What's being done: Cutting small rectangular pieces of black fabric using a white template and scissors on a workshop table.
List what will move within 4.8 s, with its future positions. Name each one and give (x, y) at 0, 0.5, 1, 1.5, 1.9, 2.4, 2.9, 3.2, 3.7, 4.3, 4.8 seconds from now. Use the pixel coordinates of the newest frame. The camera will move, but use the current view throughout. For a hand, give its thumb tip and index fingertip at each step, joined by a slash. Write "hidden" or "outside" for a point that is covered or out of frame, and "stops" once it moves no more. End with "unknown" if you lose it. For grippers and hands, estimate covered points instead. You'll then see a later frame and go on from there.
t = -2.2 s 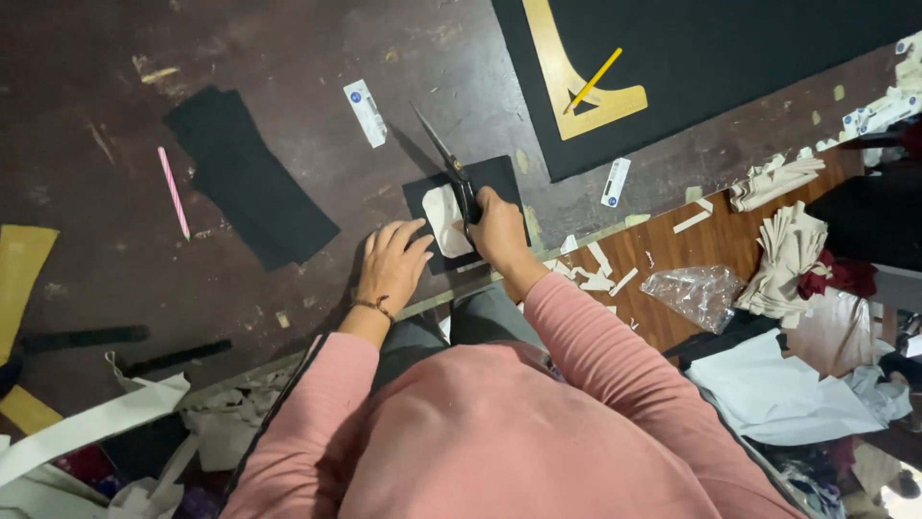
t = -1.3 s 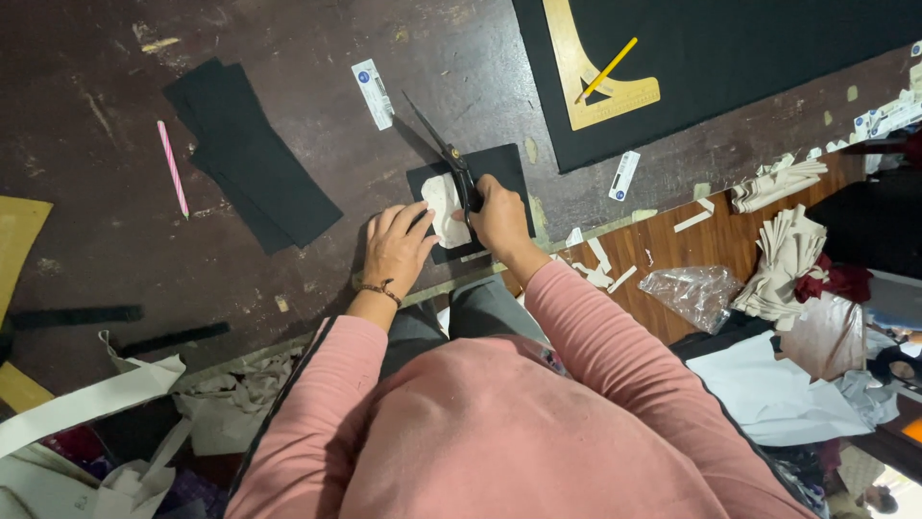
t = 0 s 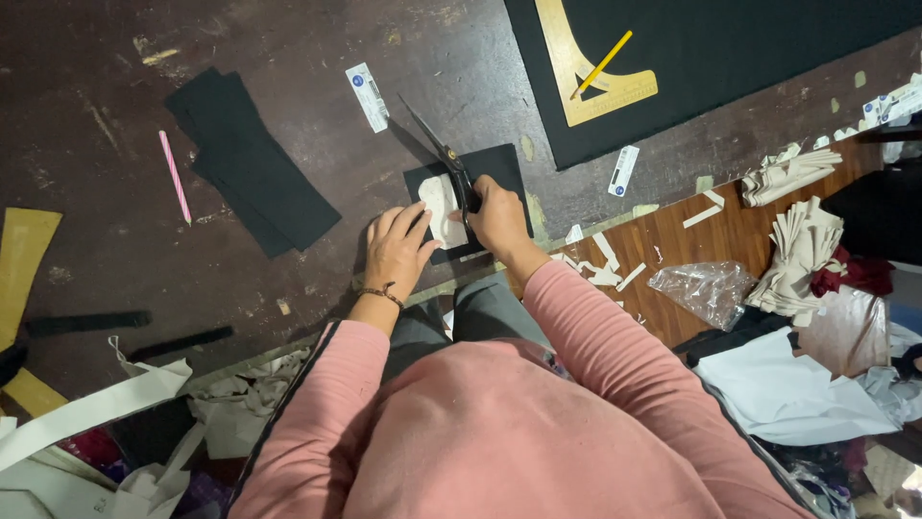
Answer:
black-handled tailor scissors: (451, 159) (517, 255) (504, 305) (495, 297) (492, 291) (493, 287) (489, 280) (487, 277) (485, 263) (482, 257) (482, 248)
small black fabric piece: (475, 176) (478, 204) (500, 216) (498, 221) (502, 218) (506, 214) (504, 215) (504, 213) (500, 209) stops
left hand: (439, 241)/(429, 214) (438, 241)/(441, 203) stops
right hand: (454, 216)/(475, 198) (499, 292)/(525, 297) (491, 339)/(508, 349) (486, 331)/(502, 342) (481, 333)/(498, 342) (478, 329)/(496, 341) (472, 319)/(492, 329) (468, 314)/(487, 327) (467, 299)/(488, 314) (463, 291)/(483, 309) (462, 282)/(483, 303)

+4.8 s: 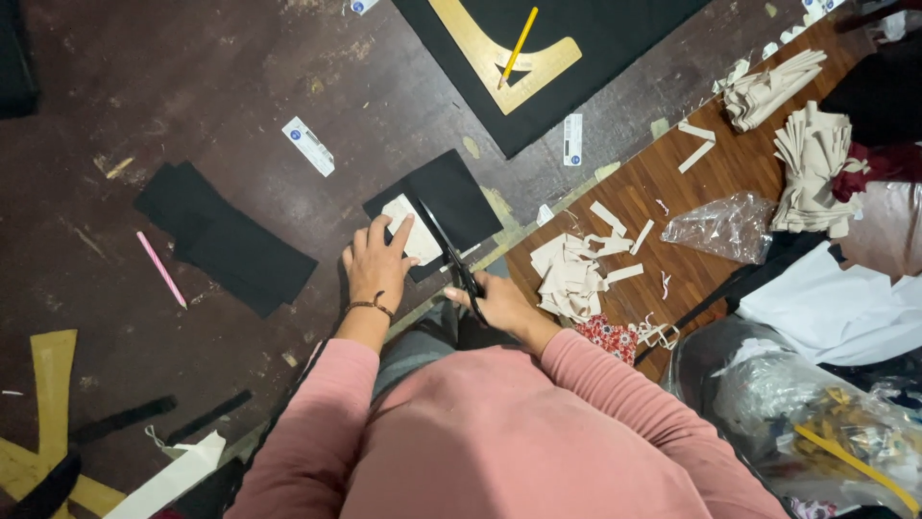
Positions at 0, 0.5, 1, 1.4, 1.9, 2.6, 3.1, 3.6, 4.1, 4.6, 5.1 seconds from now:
black-handled tailor scissors: (452, 255) (447, 246) (446, 234) (476, 241) (518, 195) (463, 156) (466, 147) (467, 148) (539, 240) (528, 249) (560, 283)
small white template: (412, 229) (411, 230) (410, 230) (382, 252) (427, 227) (451, 201) (456, 198) stops
small black fabric piece: (435, 211) (433, 210) (394, 202) (396, 239) (368, 226) stops
small black fabric rectangle: hidden hidden (442, 169) (442, 169) (442, 169) (442, 169) (442, 169) (438, 143) (472, 144) (492, 149) (490, 152)
left hand: (414, 261)/(408, 221) (413, 260)/(408, 220) (411, 264)/(407, 224) (393, 266)/(367, 234) (411, 233)/(400, 223) (441, 220)/(422, 195) (441, 220)/(426, 194) (455, 222)/(430, 191) (454, 223)/(440, 186) (454, 220)/(459, 184) (454, 221)/(468, 187)
right hand: (440, 293)/(470, 306) (439, 280)/(467, 293) (437, 271)/(466, 279) (465, 286)/(493, 295) (474, 255)/(495, 245) (475, 206)/(486, 194) (477, 204)/(492, 190) (477, 204)/(493, 190) (540, 280)/(565, 285) (535, 292)/(561, 291) (552, 317)/(575, 318)

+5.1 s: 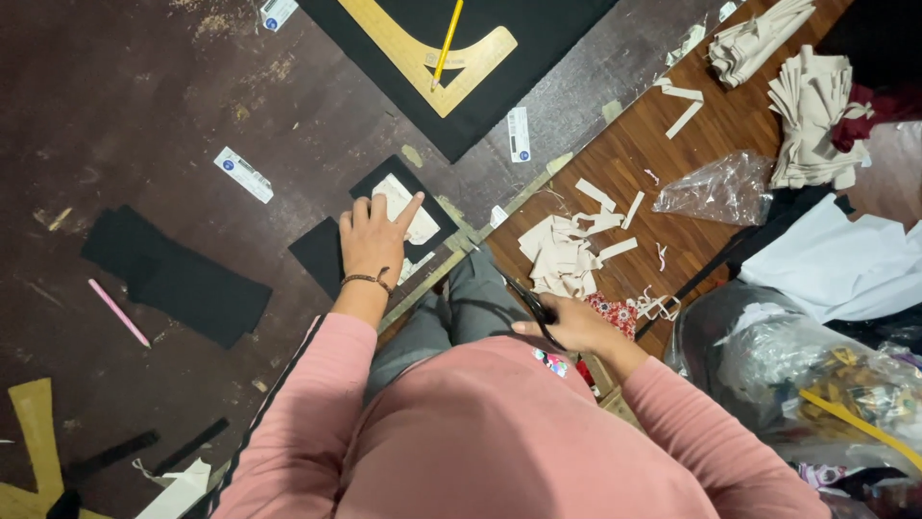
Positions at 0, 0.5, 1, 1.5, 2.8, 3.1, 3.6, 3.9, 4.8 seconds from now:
black-handled tailor scissors: (516, 288) (483, 267) (475, 259) (467, 249) (438, 219) (432, 213) (429, 182) (441, 132) (429, 125)
small white template: (406, 209) (405, 209) (405, 210) (405, 208) (407, 210) (407, 210) (406, 210) (404, 209) (442, 233)
small black fabric rectangle: (398, 180) (401, 176) (397, 174) (391, 171) (368, 168) (359, 169) (347, 170) (358, 175) (307, 242)
left hand: (406, 232)/(415, 198) (404, 234)/(415, 197) (406, 235)/(416, 198) (406, 234)/(414, 197) (406, 235)/(385, 187) (406, 235)/(385, 187) (405, 236)/(385, 191) (376, 210)/(374, 193) (367, 230)/(350, 211)
right hand: (507, 326)/(537, 321) (475, 310)/(505, 307) (480, 305)/(511, 308) (467, 295)/(500, 299) (438, 261)/(474, 266) (418, 254)/(460, 260) (423, 222)/(460, 217) (457, 197)/(460, 162) (376, 211)/(356, 199)

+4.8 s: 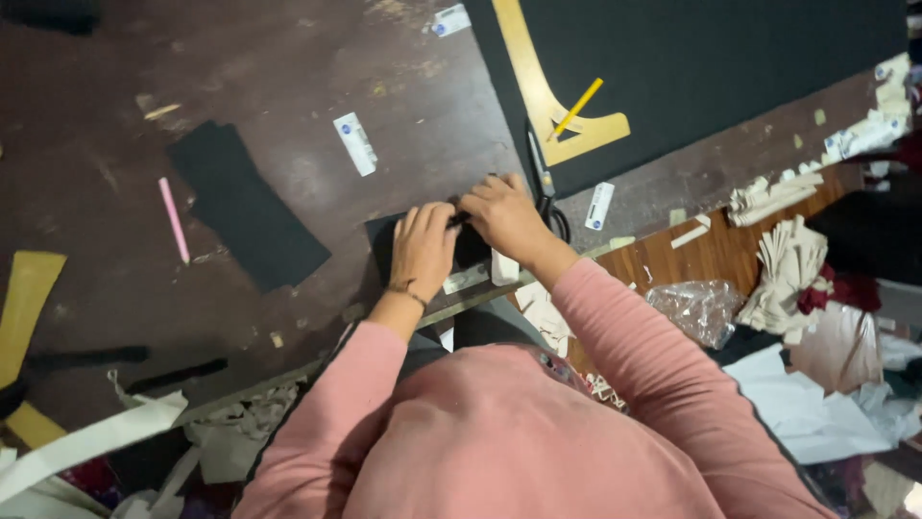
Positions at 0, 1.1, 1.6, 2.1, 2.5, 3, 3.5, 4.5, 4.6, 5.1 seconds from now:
small black fabric piece: (383, 245) (368, 271) (294, 227) hidden hidden hidden hidden hidden hidden hidden
small black fabric rectangle: (465, 238) (347, 267) (268, 219) hidden hidden hidden hidden hidden hidden hidden
stack of long black fabric pieces: (245, 206) (245, 206) (238, 197) (226, 201) (216, 194) (217, 196) (205, 125) (237, 176) (211, 205) (306, 332)
left hand: (455, 236)/(449, 214) (369, 281)/(344, 270) (304, 264)/(288, 258) (272, 262)/(245, 248) (266, 255)/(245, 251) (126, 216)/(113, 208) (75, 159)/(52, 129) (167, 237)/(206, 231) (160, 242)/(247, 234) (302, 328)/(306, 316)
right hand: (472, 223)/(462, 207) (351, 263)/(331, 253) (260, 218)/(246, 196) (235, 203)/(210, 179) (237, 195)/(224, 176) (232, 187)/(217, 156) (214, 118)/(221, 89) (249, 178)/(261, 148) (251, 218)/(229, 199) (298, 312)/(304, 274)

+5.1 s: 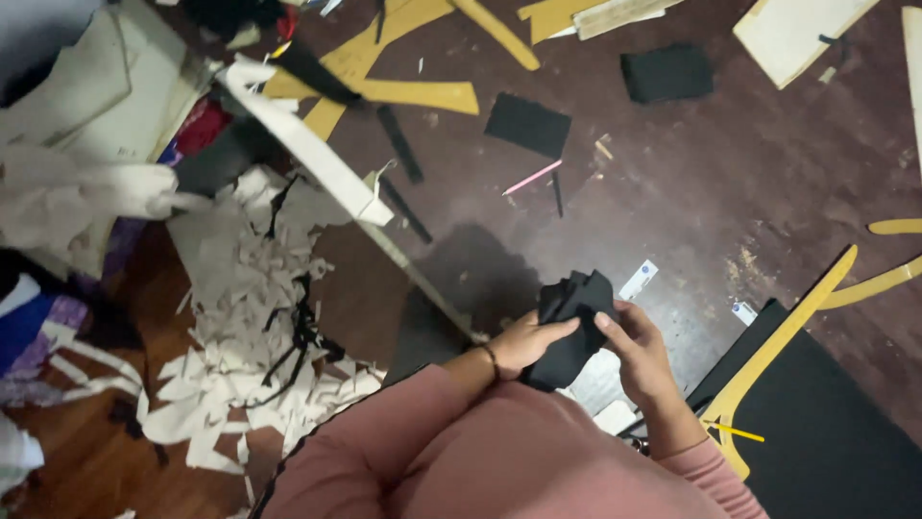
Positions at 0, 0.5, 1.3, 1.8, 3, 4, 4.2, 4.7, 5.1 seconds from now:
stack of long black fabric pieces: (572, 326) (575, 349) (579, 331) (585, 321) (542, 295) (637, 197) (705, 117) (674, 72) (669, 77)
flat black fabric rectangle: (527, 125) (527, 125) (527, 125) (527, 125) (527, 125) (519, 138) (529, 125) (524, 122) (521, 99)
left hand: (584, 324)/(584, 321) (572, 343)/(575, 344) (549, 326)/(576, 328) (576, 323)/(592, 302) (526, 275)/(528, 268) (491, 127)/(484, 116) (501, 118)/(492, 103) (494, 120)/(488, 100) (489, 105)/(477, 73)
right hand: (588, 315)/(602, 303) (581, 340)/(612, 314) (583, 315)/(600, 286) (603, 330)/(622, 304) (568, 316)/(586, 315) (651, 178)/(659, 179) (715, 110)/(727, 99) (639, 91)/(658, 59) (618, 276)/(627, 269)

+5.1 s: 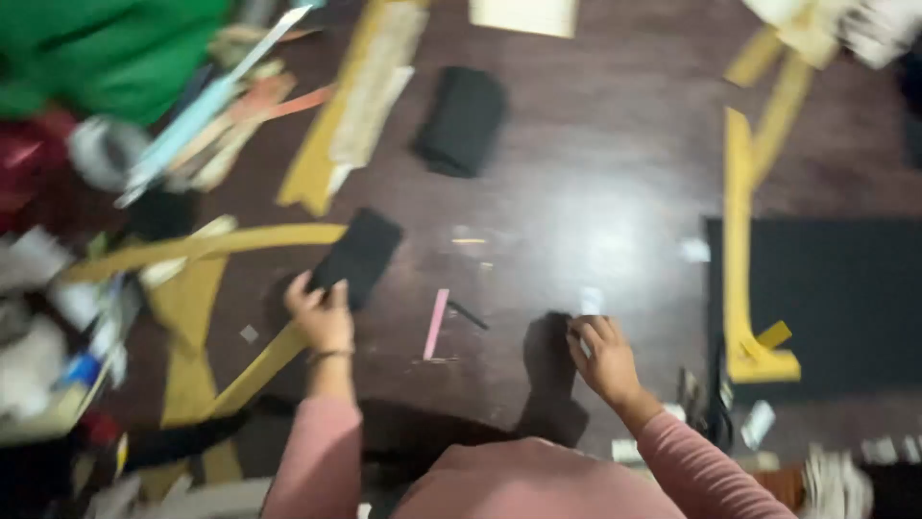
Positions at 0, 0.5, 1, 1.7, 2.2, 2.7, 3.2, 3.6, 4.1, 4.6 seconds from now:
black-handled tailor scissors: (689, 396) (689, 396) (678, 360) (591, 259) (591, 259) (591, 259) (591, 259) (591, 259) (576, 255) (378, 262)
small white template: (662, 440) (662, 440) (662, 440) (651, 419) (493, 361) (460, 346) (460, 346) (455, 325) (409, 294) (231, 256)
flat black fabric rectangle: (357, 257) (368, 263) (368, 263) (368, 263) (360, 248) (392, 235) (460, 107) stops
pink pencil: (435, 324) (435, 324) (435, 324) (435, 324) (435, 324) (435, 324) (435, 324) (435, 324) (391, 290) (198, 259)
thin black fabric strip: (467, 313) (467, 313) (467, 313) (467, 313) (467, 313) (467, 313) (467, 313) (467, 313) (434, 262) hidden
thin black fabric strip: (678, 388) (678, 388) (678, 388) (637, 376) (488, 304) (452, 292) (452, 292) (452, 292) (448, 266) (294, 241)
long thin black fabric strip: (657, 388) (657, 388) (657, 388) (657, 388) (657, 388) (657, 388) (657, 388) (629, 375) hidden hidden
left hand: (337, 284)/(301, 273) (434, 381)/(424, 351) (511, 442)/(507, 419) (479, 456)/(471, 431) (361, 292)/(348, 277) (382, 247)/(365, 238) (463, 123)/(429, 77) (499, 385)/(517, 345) (438, 349)/(455, 321) (273, 297)/(290, 266)
right hand: (571, 336)/(573, 325) (731, 394)/(744, 391) (687, 348)/(698, 336) (643, 435)/(649, 398) (495, 368)/(498, 331) (504, 300)/(521, 279) (512, 295)/(525, 278) (641, 384)/(652, 371) (594, 280)/(592, 240) (403, 284)/(406, 242)

